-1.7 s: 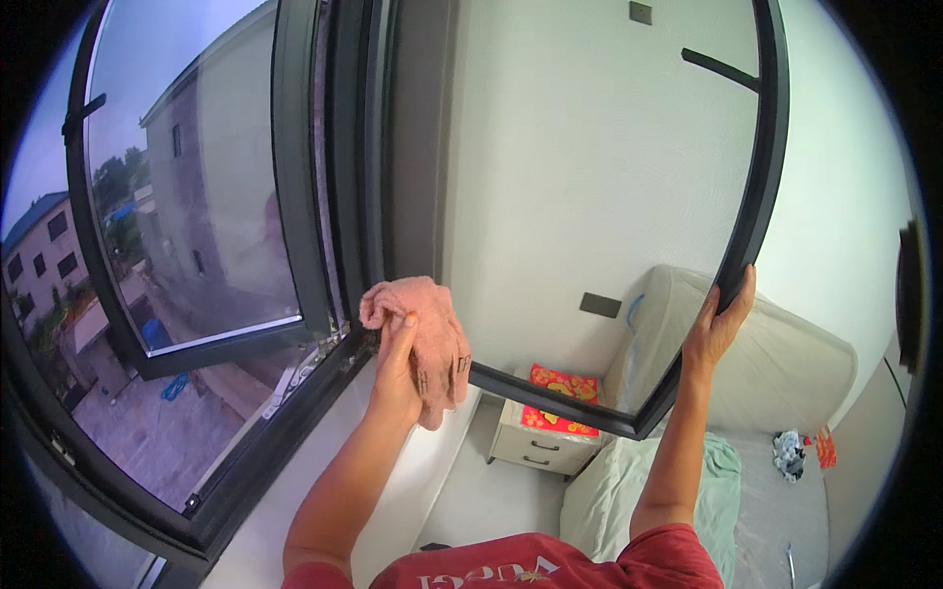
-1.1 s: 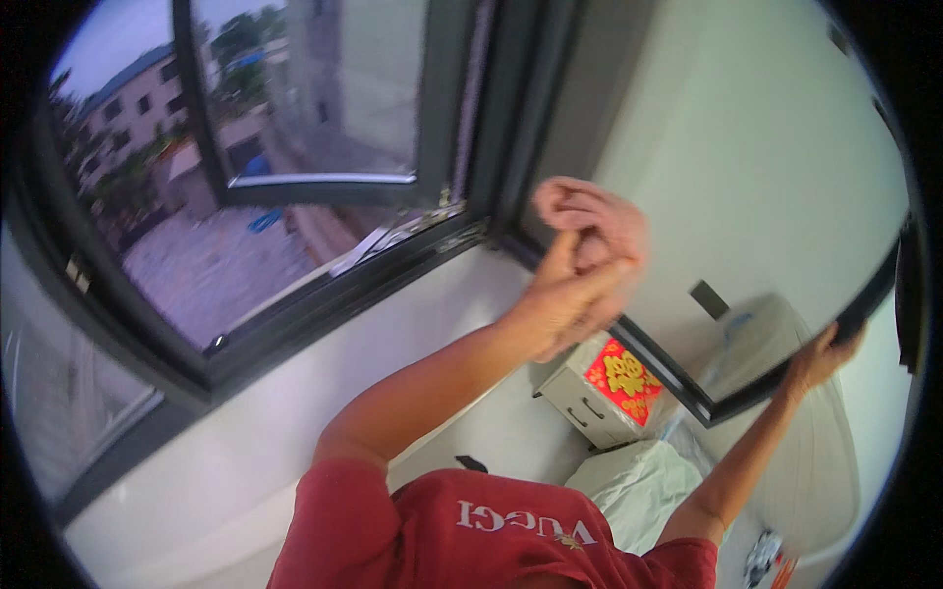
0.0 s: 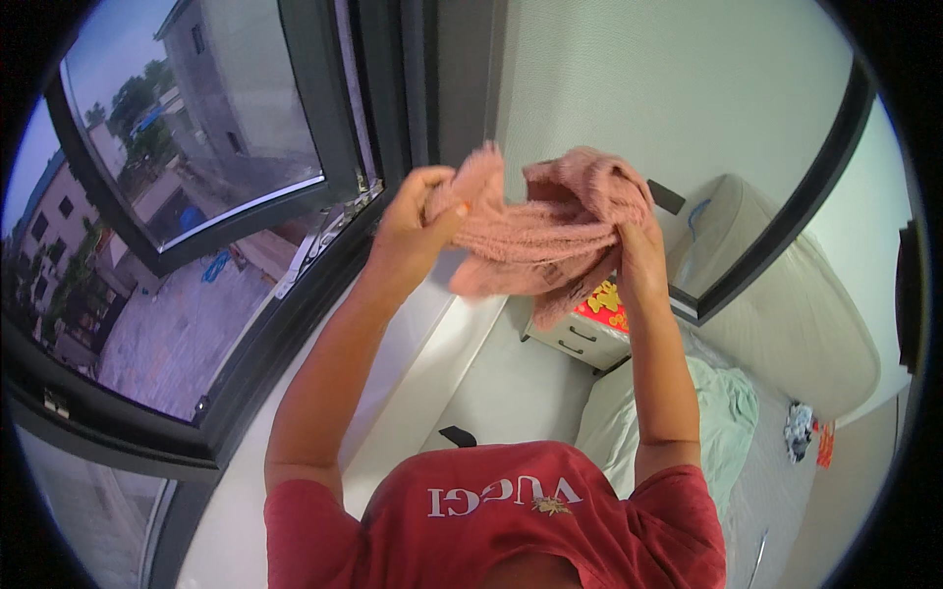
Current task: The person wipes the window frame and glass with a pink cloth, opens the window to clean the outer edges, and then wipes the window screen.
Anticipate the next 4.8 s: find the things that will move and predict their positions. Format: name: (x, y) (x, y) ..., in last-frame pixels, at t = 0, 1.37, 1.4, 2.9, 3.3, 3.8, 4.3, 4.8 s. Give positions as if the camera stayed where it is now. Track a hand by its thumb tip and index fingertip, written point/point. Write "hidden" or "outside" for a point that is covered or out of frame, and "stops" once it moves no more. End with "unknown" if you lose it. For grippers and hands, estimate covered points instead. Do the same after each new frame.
pink cloth: (548, 228) (611, 269) (623, 279) (570, 275) (558, 305) (444, 132) (633, 74) hidden
black-framed window screen: (656, 110) (656, 110) (656, 110) (656, 110) (656, 110) (648, 26) outside outside
left hand: (468, 216)/(464, 188) (501, 296)/(536, 245) (543, 313)/(568, 259) (534, 255)/(560, 251) (531, 266)/(553, 269) (542, 163)/(519, 131) (655, 60)/(667, 62) unknown
right hand: (615, 210)/(601, 182) (642, 197)/(632, 214) (631, 192)/(624, 209) (596, 175)/(569, 163) (569, 205)/(563, 185) (838, 150)/(860, 151) (838, 145)/(854, 142) (834, 151)/(857, 152)

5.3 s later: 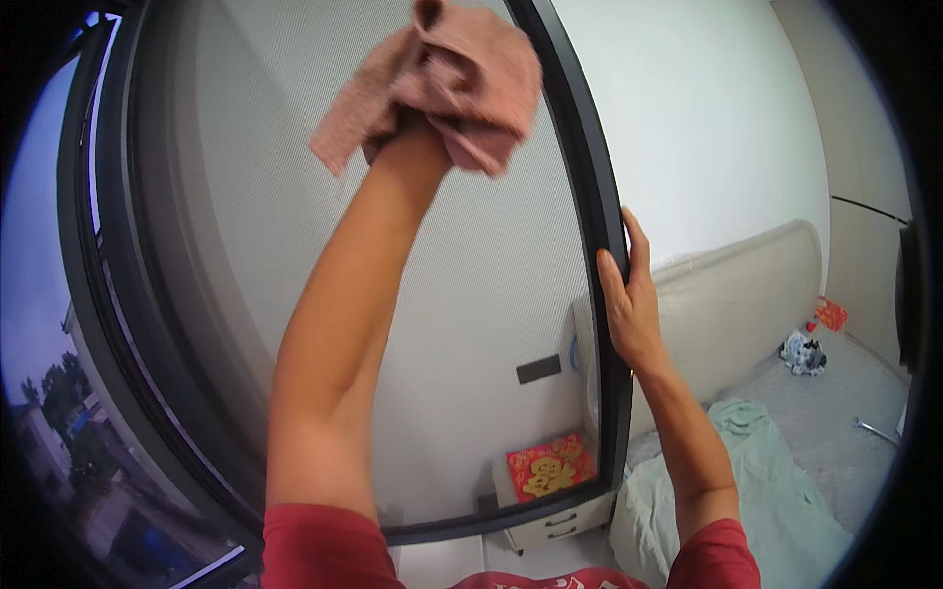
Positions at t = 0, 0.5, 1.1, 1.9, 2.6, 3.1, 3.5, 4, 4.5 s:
pink cloth: (442, 85) (536, 466) (536, 231) (490, 29) (208, 101) (174, 212) (440, 90) (406, 82) (182, 223)
black-framed window screen: (390, 258) (372, 284) (380, 259) (364, 240) (362, 248) (370, 250) (364, 254) (362, 256) (350, 287)
left hand: (491, 87)/(478, 57) (581, 435)/(576, 405) (578, 212)/(546, 175) (487, 11)/(481, 10) (213, 98)/(212, 79) (225, 186)/(222, 175) (464, 79)/(456, 61) (420, 94)/(415, 80) (218, 180)/(201, 152)
right hand: (605, 254)/(628, 210) (617, 243)/(624, 208) (624, 252)/(621, 217) (503, 143)/(503, 93) (429, 55)/(447, 12) (438, 47)/(462, 1) (460, 73)/(455, 21) (440, 77)/(436, 34) (191, 212)/(178, 177)

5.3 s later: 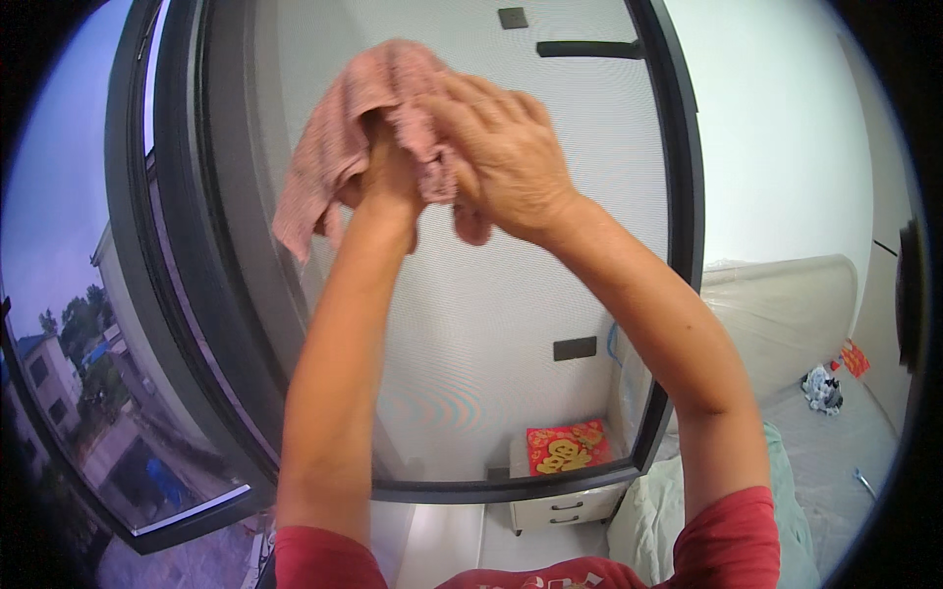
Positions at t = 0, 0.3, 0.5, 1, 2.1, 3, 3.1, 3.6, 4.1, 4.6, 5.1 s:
pink cloth: (376, 133) (559, 122) (631, 142) (495, 161) (366, 279) (631, 355) (618, 384) (519, 330) (302, 362) (428, 405) (612, 434)
left hand: (444, 109)/(443, 83) (646, 115)/(638, 94) (660, 143)/(658, 105) (569, 124)/(550, 83) (441, 256)/(422, 216) (680, 337)/(680, 299) (666, 363)/(668, 327) (574, 316)/(560, 289) (317, 326)/(309, 318) (464, 354)/(453, 351) (607, 435)/(626, 454)
right hand: (446, 157)/(432, 102) (654, 154)/(646, 110) (699, 182)/(686, 142) (551, 189)/(518, 148) (413, 334)/(389, 290) (658, 401)/(668, 366) (643, 426)/(658, 392) (515, 378)/(531, 328) (308, 417)/(291, 387) (456, 454)/(443, 427) (655, 457)/(667, 427)

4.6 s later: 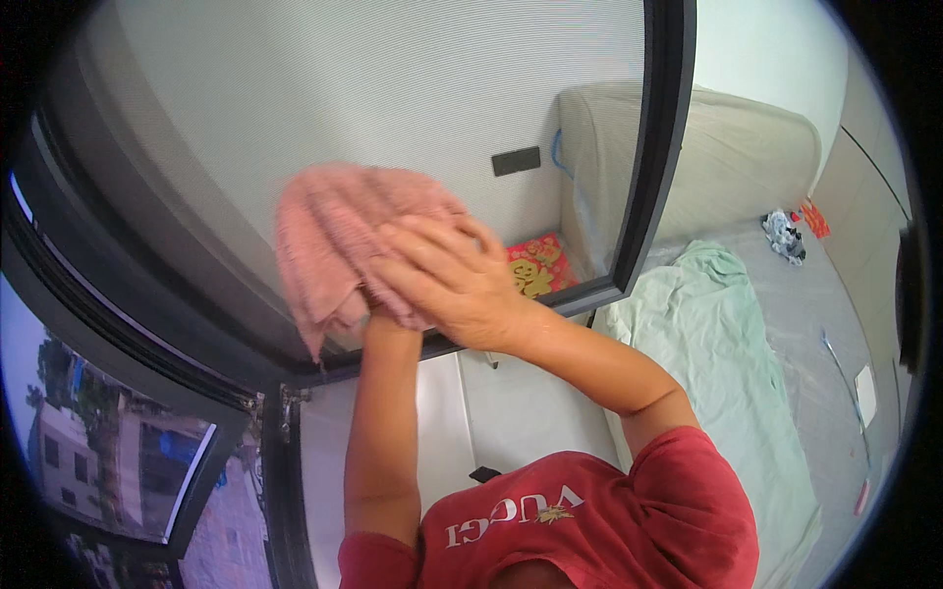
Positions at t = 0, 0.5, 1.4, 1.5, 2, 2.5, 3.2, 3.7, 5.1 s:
pink cloth: (361, 243) (602, 245) (398, 376) (369, 385) (299, 397) (244, 329) (535, 295) (578, 259) (480, 171)
left hand: (393, 169)/(380, 171) (607, 243)/(632, 269) (433, 351)/(418, 339) (385, 348)/(389, 339) (286, 373)/(290, 364) (223, 293)/(236, 275) (566, 261)/(582, 279) (634, 227)/(625, 239) (542, 124)/(542, 138)
right hand: (410, 297)/(383, 265) (649, 274)/(662, 238) (427, 385)/(401, 357) (389, 381)/(363, 362) (303, 389)/(287, 381) (279, 344)/(263, 334) (594, 300)/(594, 279) (613, 278)/(629, 242) (525, 199)/(542, 145)

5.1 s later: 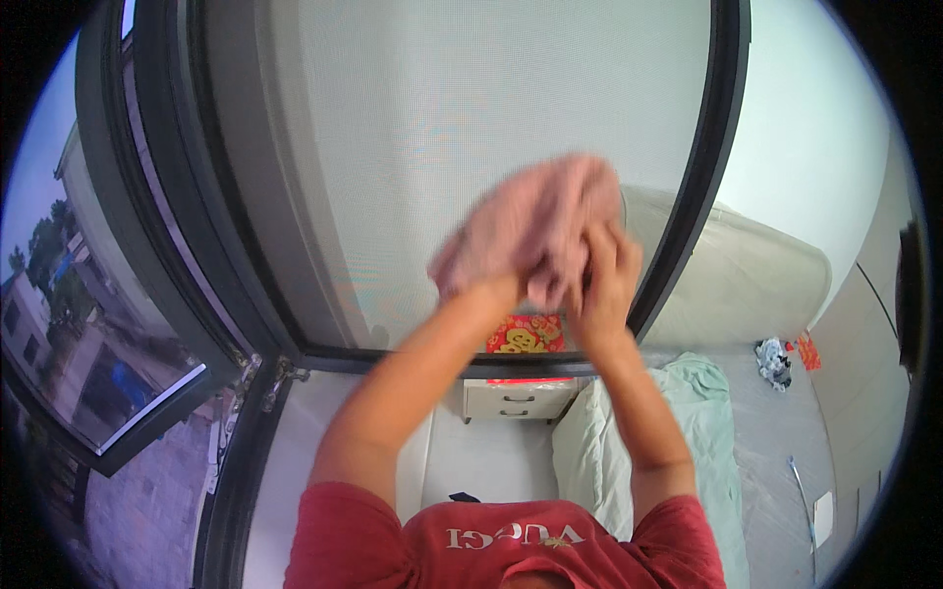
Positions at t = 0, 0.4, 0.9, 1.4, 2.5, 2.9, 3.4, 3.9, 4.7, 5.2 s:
pink cloth: (533, 228) (505, 137) (479, 359) (409, 115) (361, 260) (321, 262) (284, 264) (317, 368) (496, 303) (548, 11)
left hand: (592, 205)/(588, 216) (577, 112)/(573, 133) (538, 358)/(529, 366) (481, 110)/(482, 73) (401, 262)/(404, 236) unknown
right hand: (560, 261)/(586, 222) (604, 148)/(603, 107) (520, 385)/(517, 365) (508, 118)/(482, 86) (456, 290)/(427, 263) unknown

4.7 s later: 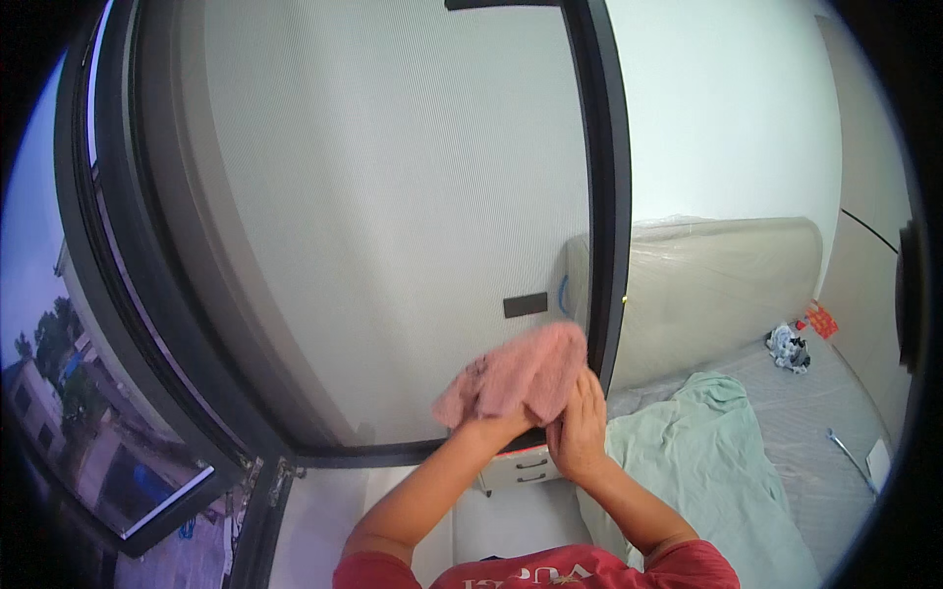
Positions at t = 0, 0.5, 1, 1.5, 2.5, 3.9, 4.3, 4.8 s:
pink cloth: (519, 375) (507, 83) (315, 0) (167, 140) (524, 125) (438, 198) (563, 274) (339, 285)
left hand: (557, 379)/(552, 358) (573, 99)/(565, 84) outside (198, 113)/(188, 88) (582, 148)/(591, 110) (505, 197)/(504, 164) (630, 275)/(633, 247) (383, 274)/(363, 240)
right hand: (557, 410)/(566, 376) (568, 159)/(589, 90) (375, 4)/outside (175, 151)/(162, 131) (570, 195)/(572, 136) (502, 240)/(483, 196) (566, 319)/(591, 278) (380, 333)/(346, 297)

